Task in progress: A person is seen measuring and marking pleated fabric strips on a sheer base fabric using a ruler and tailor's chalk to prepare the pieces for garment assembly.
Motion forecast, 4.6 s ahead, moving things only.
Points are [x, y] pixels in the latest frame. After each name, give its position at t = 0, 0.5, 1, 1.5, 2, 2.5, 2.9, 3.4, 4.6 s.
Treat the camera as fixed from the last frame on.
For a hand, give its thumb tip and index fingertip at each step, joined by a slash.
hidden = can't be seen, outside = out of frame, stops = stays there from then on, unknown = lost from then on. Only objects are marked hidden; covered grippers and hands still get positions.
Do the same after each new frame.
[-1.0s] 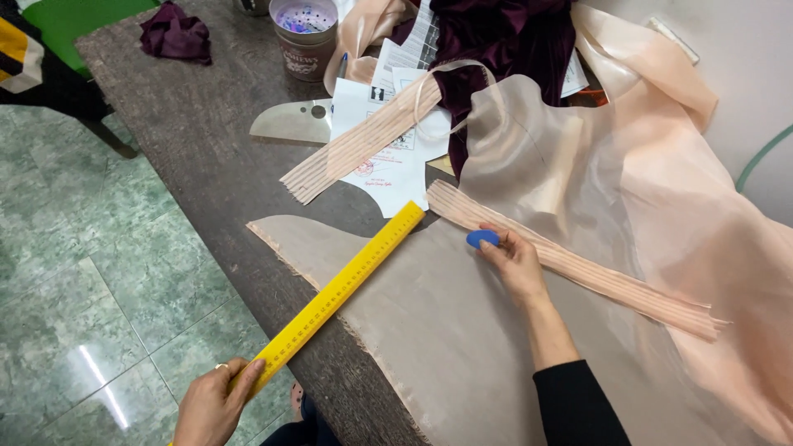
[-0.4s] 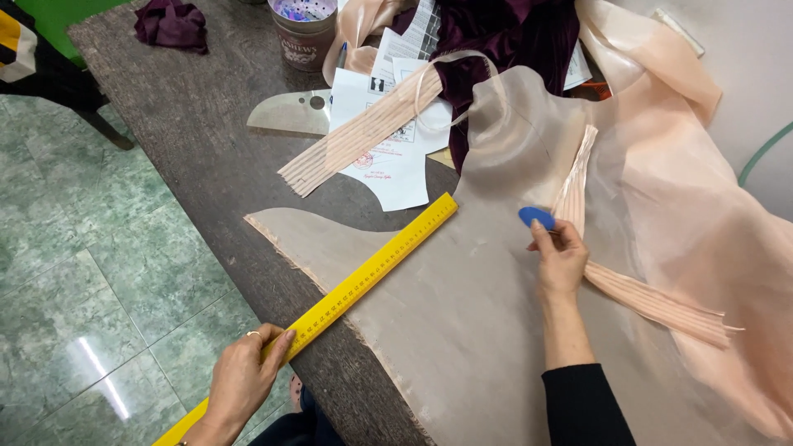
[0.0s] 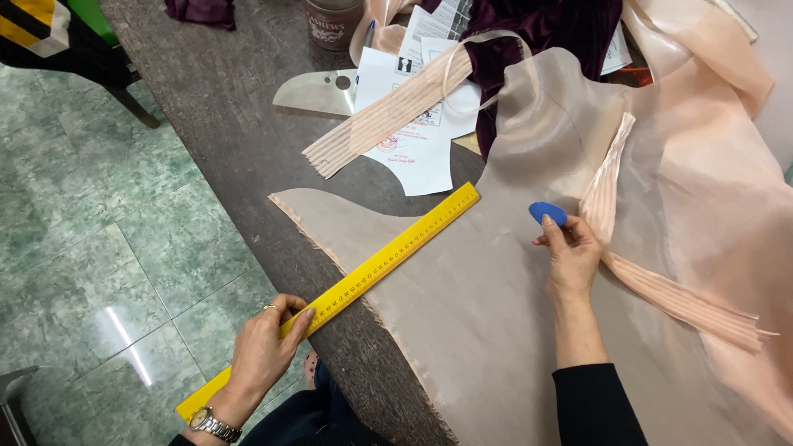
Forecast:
yellow ruler: [328, 304] [321, 307] [326, 306] [325, 309] [330, 304] [318, 314] [328, 309] [348, 296] [311, 126]
blue tailor's chalk: [548, 214] [549, 218] [546, 216] [507, 201] [491, 193] [493, 194] [494, 193] [488, 192] [474, 288]
left hand: [310, 314]/[304, 312] [303, 319]/[290, 316] [308, 317]/[295, 314] [309, 317]/[296, 320] [314, 315]/[297, 321] [315, 315]/[296, 318] [313, 317]/[295, 323] [315, 320]/[291, 324] [403, 209]/[398, 198]
right hand: [547, 218]/[551, 219] [546, 222]/[550, 225] [543, 220]/[547, 224] [506, 207]/[512, 210] [487, 199]/[495, 208] [493, 200]/[496, 207] [492, 201]/[497, 206] [486, 198]/[494, 207] [472, 296]/[476, 298]

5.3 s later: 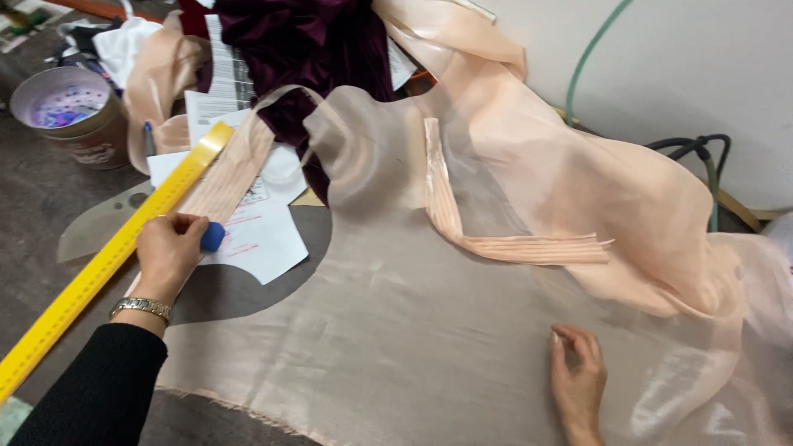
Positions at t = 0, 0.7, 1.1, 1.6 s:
pleated peach fabric strip: [463, 243] [439, 281] [415, 345] [333, 329]
left hand: [206, 221]/[203, 227] [356, 365]/[347, 316] [360, 346]/[358, 350] [276, 327]/[273, 318]
right hand: [553, 336]/[550, 328] [446, 286]/[439, 278] [469, 356]/[461, 342] [512, 321]/[510, 317]

